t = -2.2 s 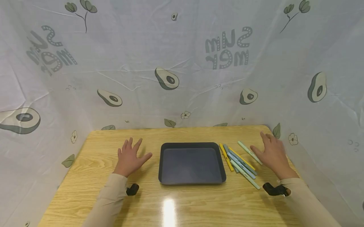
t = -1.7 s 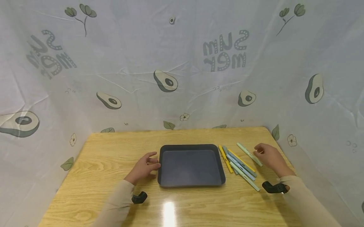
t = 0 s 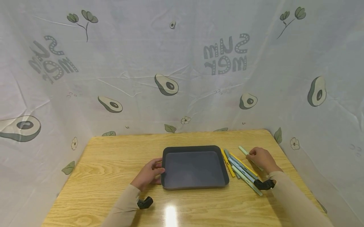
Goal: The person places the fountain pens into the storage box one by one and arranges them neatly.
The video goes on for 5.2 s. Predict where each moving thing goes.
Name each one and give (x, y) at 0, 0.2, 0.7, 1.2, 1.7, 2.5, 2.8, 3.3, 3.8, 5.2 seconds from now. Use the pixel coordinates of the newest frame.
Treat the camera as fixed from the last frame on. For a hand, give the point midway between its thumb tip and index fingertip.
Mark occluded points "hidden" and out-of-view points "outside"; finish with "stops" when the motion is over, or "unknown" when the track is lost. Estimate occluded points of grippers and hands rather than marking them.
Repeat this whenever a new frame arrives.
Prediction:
pale green fountain pen: (251, 158) (251, 157) (249, 158) (250, 156) (248, 153) (240, 151) (234, 152) (226, 157) (219, 157) (182, 164)
right hand: (252, 155) (253, 156) (250, 159) (251, 155) (251, 151) (243, 149) (237, 150) (230, 152) (222, 153) (185, 161)

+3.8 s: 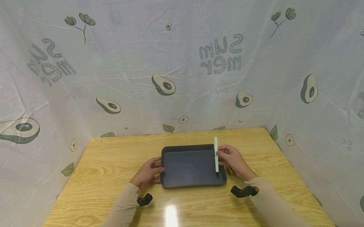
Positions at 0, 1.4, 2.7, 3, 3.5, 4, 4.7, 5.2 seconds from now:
pale green fountain pen: (216, 154) (180, 163) (170, 167) stops
right hand: (220, 151) (184, 159) (174, 162) (173, 164) (189, 158) (243, 153) (248, 163) (246, 163)

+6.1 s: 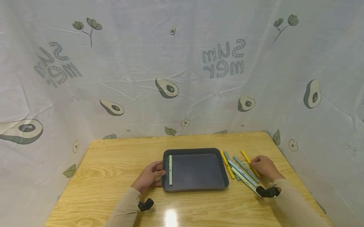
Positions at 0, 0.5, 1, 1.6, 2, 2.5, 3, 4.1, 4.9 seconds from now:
yellow fountain pen: (250, 163) (250, 162) (250, 163) (250, 164) (250, 164) (254, 157) (239, 156) (206, 162) (190, 170)
right hand: (254, 163) (252, 160) (252, 162) (252, 162) (253, 162) (256, 155) (240, 151) (209, 159) (192, 167)

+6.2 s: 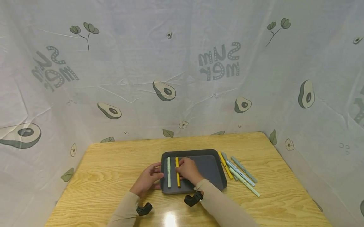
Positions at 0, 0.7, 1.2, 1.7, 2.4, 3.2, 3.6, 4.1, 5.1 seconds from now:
gray-green fountain pen: (244, 170) (244, 170) (244, 170) (244, 170) (245, 169) (247, 168) (250, 167) stops
right hand: (180, 167) (178, 167) (178, 168) (184, 164) (217, 151) (246, 165) (252, 166) (252, 166) (254, 164)

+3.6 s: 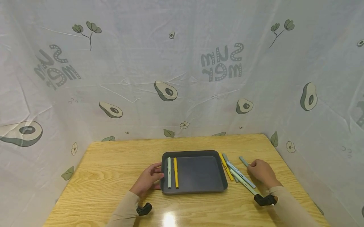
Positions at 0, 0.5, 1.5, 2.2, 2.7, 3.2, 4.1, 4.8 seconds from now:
gray-green fountain pen: (251, 169) (251, 169) (253, 167) (253, 163) (249, 162) (245, 162) (221, 165) (205, 168)
right hand: (253, 168) (253, 168) (255, 165) (255, 160) (251, 159) (247, 158) (224, 160) (207, 164)

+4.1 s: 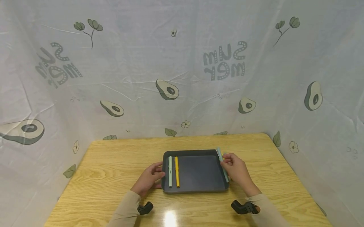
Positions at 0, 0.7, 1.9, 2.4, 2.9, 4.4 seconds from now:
gray-green fountain pen: (223, 165) (207, 168) (194, 172) (187, 172) stops
right hand: (225, 160) (209, 163) (196, 166) (190, 167) (188, 166) (204, 168)

